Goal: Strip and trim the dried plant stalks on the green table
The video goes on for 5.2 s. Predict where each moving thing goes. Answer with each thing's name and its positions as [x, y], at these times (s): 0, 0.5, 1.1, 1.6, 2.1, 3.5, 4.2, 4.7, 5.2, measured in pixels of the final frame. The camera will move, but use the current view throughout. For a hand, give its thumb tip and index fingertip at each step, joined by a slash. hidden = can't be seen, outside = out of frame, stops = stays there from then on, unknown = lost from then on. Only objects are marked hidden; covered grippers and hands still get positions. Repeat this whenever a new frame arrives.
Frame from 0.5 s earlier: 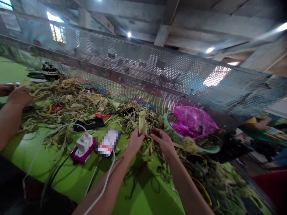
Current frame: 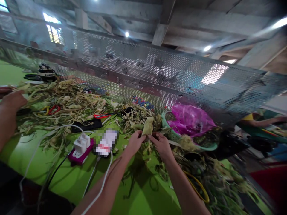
dried leafy plant stalk: [147, 137] [148, 138] [148, 139] [148, 138] [145, 137] [138, 136] [156, 148] [159, 150] [156, 147]
right hand: [149, 135]/[150, 137] [149, 137]/[150, 138] [149, 137]/[150, 137] [149, 137]/[148, 137] [146, 137]/[146, 135] [175, 121]/[177, 122] [162, 138]/[163, 140] [174, 136]/[173, 140] [166, 138]/[166, 139]

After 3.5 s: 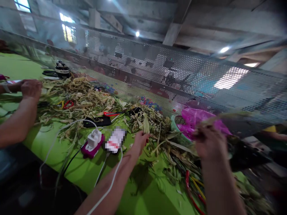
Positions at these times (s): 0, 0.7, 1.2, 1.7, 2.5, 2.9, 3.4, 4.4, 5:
dried leafy plant stalk: [148, 136] [166, 151] [170, 153] [167, 149] [166, 147] [165, 147] [162, 149] [161, 146] [159, 145]
left hand: [150, 134]/[149, 136] [172, 155]/[165, 155] [173, 159]/[170, 155] [169, 151]/[163, 150] [167, 149]/[163, 149] [167, 152]/[163, 149] [168, 151]/[164, 148] [165, 143]/[160, 141] [159, 143]/[156, 140]
right hand: [189, 125]/[191, 126] [173, 141]/[174, 143] [187, 140]/[185, 144] [179, 141]/[178, 143] [171, 141]/[169, 140] [169, 143]/[167, 145] [171, 141]/[169, 142] [162, 145]/[164, 147] [163, 146]/[161, 145]

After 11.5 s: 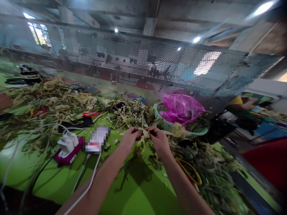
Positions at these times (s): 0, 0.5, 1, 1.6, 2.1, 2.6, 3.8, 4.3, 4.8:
red and yellow handled scissors: [188, 170] [188, 170] [188, 170] [188, 170] [188, 170] [188, 170] [200, 177] [184, 171] [169, 166]
right hand: [145, 133]/[145, 130] [146, 131]/[146, 132] [144, 134]/[144, 132] [145, 132]/[145, 133] [146, 132]/[147, 128] [157, 127]/[158, 129] [189, 168]/[183, 155] unknown

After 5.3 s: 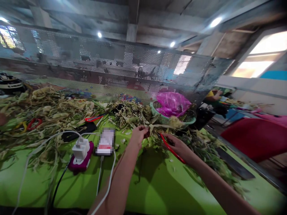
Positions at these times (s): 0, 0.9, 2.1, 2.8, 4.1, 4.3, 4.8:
dried leafy plant stalk: [149, 130] [149, 129] [152, 138] [156, 128] stops
red and yellow handled scissors: [171, 148] hidden [199, 148] stops
left hand: [152, 128]/[147, 130] [149, 126]/[145, 127] [147, 146]/[149, 142] [155, 132]/[150, 128] [161, 131]/[156, 129] [162, 132]/[156, 130] [158, 130]/[154, 130]

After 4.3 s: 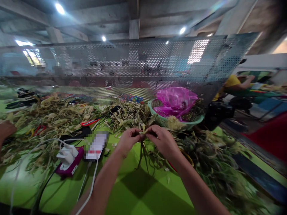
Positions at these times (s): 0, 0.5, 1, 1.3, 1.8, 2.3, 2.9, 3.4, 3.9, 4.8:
dried leafy plant stalk: [143, 133] [141, 133] [141, 134] [140, 133] [139, 132] [141, 134] [142, 135] [131, 129] [131, 129] [129, 128]
red and yellow handled scissors: [181, 161] [181, 161] [181, 161] [181, 161] [181, 161] [181, 161] [181, 161] [181, 161] [181, 161] [161, 161]
left hand: [147, 136]/[144, 133] [144, 134]/[142, 133] [146, 136]/[144, 134] [144, 133]/[142, 131] [143, 132]/[140, 133] [145, 138]/[145, 138] [145, 136]/[145, 136] [134, 128]/[132, 128] [133, 127]/[132, 127] [131, 127]/[130, 127]
right hand: [147, 134]/[146, 135] [145, 134]/[145, 131] [145, 130]/[145, 132] [144, 132]/[144, 132] [143, 132]/[144, 131] [144, 132]/[146, 134] [147, 131]/[148, 132] [156, 153]/[154, 155] [163, 146]/[161, 145] [172, 165]/[168, 152]

